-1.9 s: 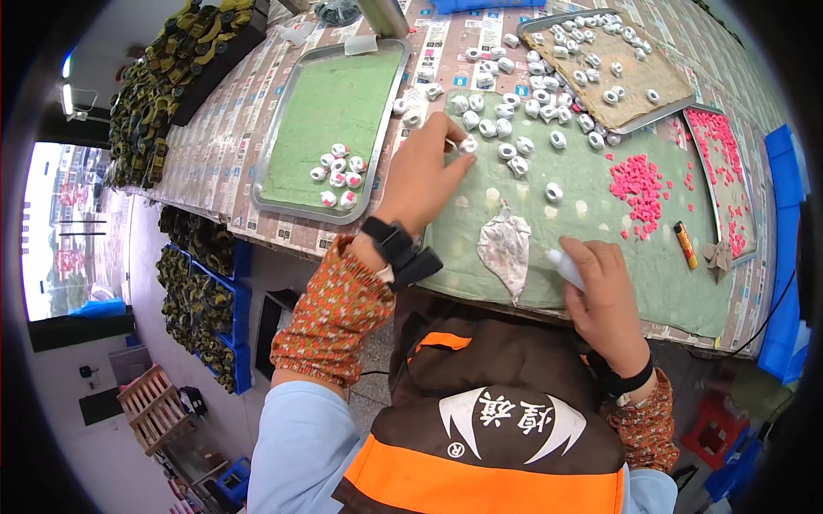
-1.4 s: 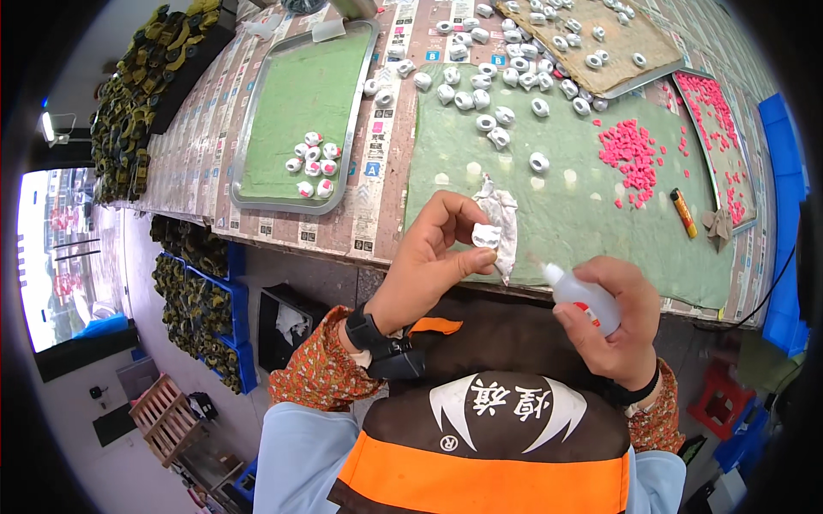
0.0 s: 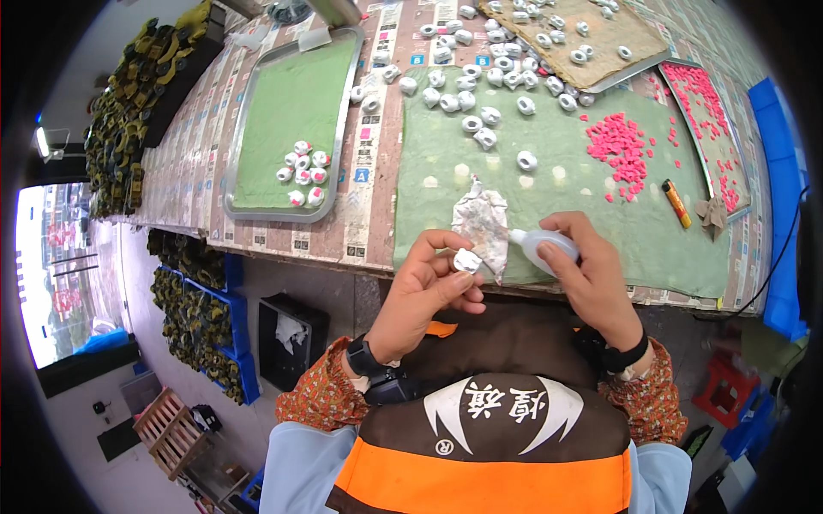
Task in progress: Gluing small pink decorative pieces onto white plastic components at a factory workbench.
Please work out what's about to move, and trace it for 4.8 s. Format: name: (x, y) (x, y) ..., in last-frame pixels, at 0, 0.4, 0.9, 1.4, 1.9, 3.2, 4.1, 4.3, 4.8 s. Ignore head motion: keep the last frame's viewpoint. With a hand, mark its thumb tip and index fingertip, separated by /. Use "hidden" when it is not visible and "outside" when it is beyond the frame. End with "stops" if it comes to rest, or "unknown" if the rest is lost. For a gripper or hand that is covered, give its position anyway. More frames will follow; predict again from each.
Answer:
small glue bottle: (547, 249) (545, 235) (545, 235) (545, 235) (545, 235) (532, 243) (551, 231) (559, 238) (581, 255)
white plastic component: (467, 261) (468, 260) (489, 255) (505, 268) (504, 278) (299, 192) stops
white plastic component: (370, 105) (370, 105) (370, 105) (370, 105) (370, 105) (370, 105) (395, 137) (395, 144) (396, 169)
left hand: (466, 274)/(464, 244) (461, 268)/(467, 241) (484, 265)/(487, 241) (504, 285)/(502, 251) (501, 293)/(500, 264) (302, 194)/(292, 182) (389, 127)/(378, 118) (399, 137)/(386, 125) (415, 164)/(415, 165)
right hand: (547, 248)/(550, 229) (623, 206)/(626, 196) (609, 202)/(614, 194) (529, 283)/(536, 269) (522, 285)/(526, 272) (567, 250)/(564, 243) (567, 250)/(552, 203) (569, 253)/(558, 203) (569, 270)/(573, 219)

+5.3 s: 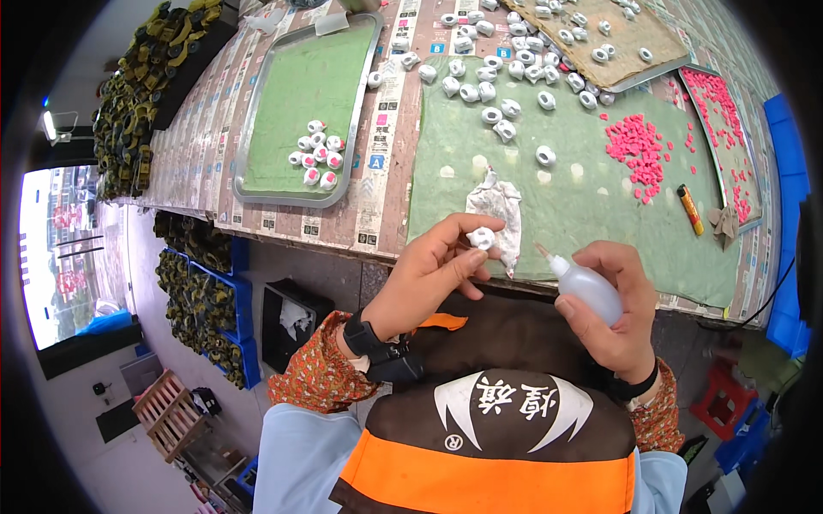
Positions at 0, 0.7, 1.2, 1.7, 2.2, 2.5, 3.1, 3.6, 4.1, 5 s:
small glue bottle: (588, 290) (566, 311) (586, 297) (560, 234) (565, 228) (565, 228) (565, 228) (565, 228) (565, 228) (556, 234)
white plastic component: (481, 238) (489, 262) (485, 263) (473, 255) (484, 250) (489, 252) (504, 251) (514, 258) (517, 273) (293, 186)
small pink decorative piece: hidden hidden hidden hidden hidden hidden hidden (531, 266) (523, 277) (299, 186)
left hand: (484, 253)/(497, 220) (489, 280)/(505, 246) (486, 275)/(504, 250) (471, 267)/(482, 236) (477, 262)/(490, 234) (482, 265)/(494, 237) (495, 261)/(510, 236) (510, 272)/(514, 242) (510, 286)/(515, 257) (296, 192)/(290, 179)
right hand: (566, 300)/(580, 263) (541, 316)/(556, 292) (563, 302)/(580, 271) (563, 238)/(568, 216) (648, 199)/(655, 196) (632, 202)/(637, 200) (631, 197)/(636, 191) (540, 274)/(551, 263) (532, 283)/(541, 271) (588, 248)/(586, 241)

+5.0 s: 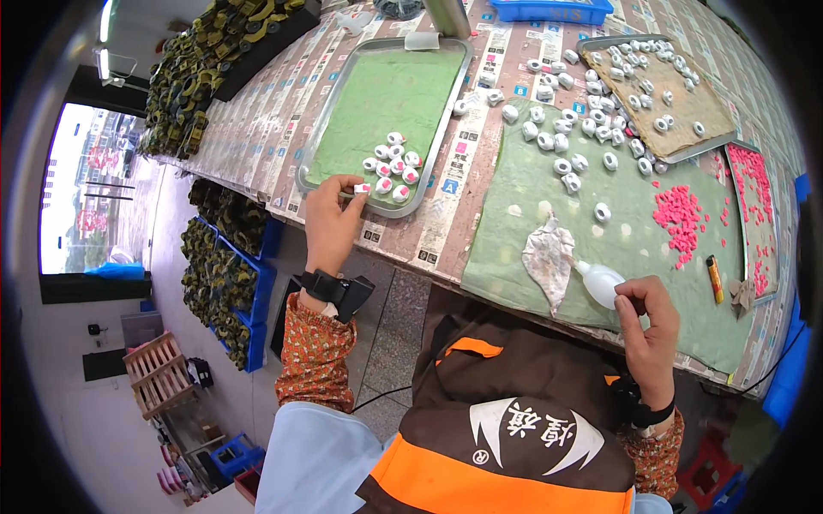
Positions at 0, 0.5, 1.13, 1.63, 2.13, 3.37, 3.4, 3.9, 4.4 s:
small glue bottle: (602, 284) (593, 283) (637, 283) (626, 344) (612, 350) (602, 279) stops
white plastic component: (460, 108) (485, 136) (522, 183) (547, 277) (543, 295) (516, 267) (514, 268) (535, 283) (542, 284)
left hand: (361, 196)/(358, 182) (453, 107)/(457, 98) (517, 195)/(517, 166) (547, 297)/(551, 263) (548, 311)/(545, 281) (518, 280)/(526, 251) (515, 277)/(524, 249) (531, 290)/(545, 267) (537, 289)/(546, 270)
right hand: (624, 301)/(624, 294) (597, 303)/(601, 263) (624, 299)/(633, 256) (600, 348)/(620, 317) (586, 351)/(606, 333) (604, 286)/(611, 264) (607, 286)/(614, 266) (673, 257)/(676, 250) (668, 250)/(673, 246)

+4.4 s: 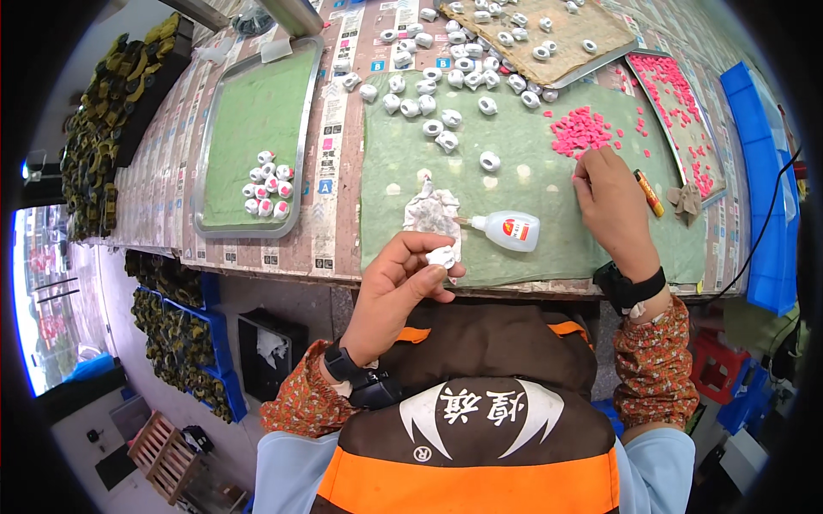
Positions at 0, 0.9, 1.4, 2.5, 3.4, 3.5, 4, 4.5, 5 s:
white plastic component: (441, 257) (470, 271) (468, 280) (479, 292) (244, 190) (241, 191) (231, 194) stops
metal tray lined with brown paper: (541, 31) (541, 31) (541, 31) (541, 31) (541, 31) (541, 31) (541, 31) (540, 25) (544, 9)
bunch of white plastic components: (418, 100) (418, 100) (418, 100) (418, 100) (418, 100) (418, 100) (423, 84) (398, 118) (408, 129)
left hand: (438, 264)/(445, 240) (469, 285)/(474, 254) (467, 293)/(474, 260) (475, 302)/(480, 275) (256, 182)/(250, 164) (280, 150)/(276, 128) (500, 112)/(504, 63) (425, 181)/(431, 118) (478, 67)/(457, 26)
right hand: (584, 178)/(587, 172) (496, 280)/(498, 265) (492, 286)/(498, 274) (496, 287)/(499, 281) (550, 243)/(552, 237) (566, 230)/(569, 224) (572, 125)/(566, 94) (566, 96)/(568, 78) (578, 77)/(579, 61)

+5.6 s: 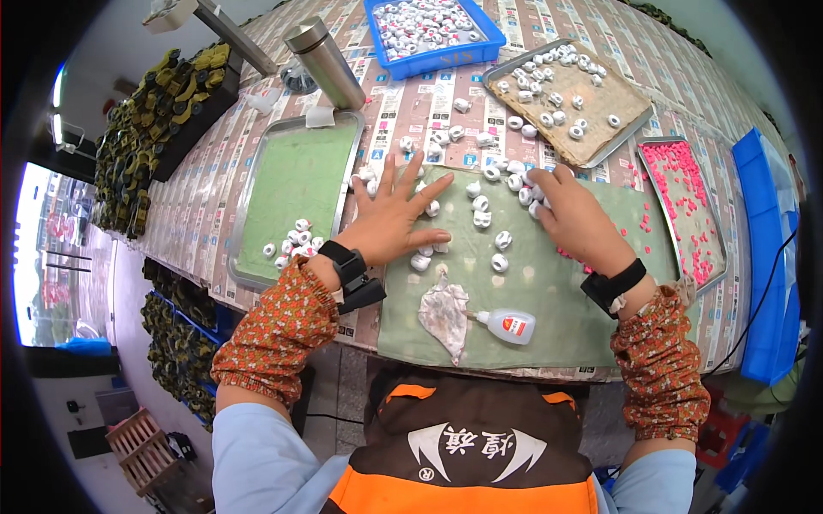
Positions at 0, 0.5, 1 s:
bunch of white plastic components: (418, 212) (421, 220) (437, 211)
left hand: (447, 241)/(449, 181) (444, 280)/(458, 224) (463, 219)/(472, 192)
right hand: (544, 208)/(536, 180) (551, 268)/(539, 246) (515, 339)/(503, 304)

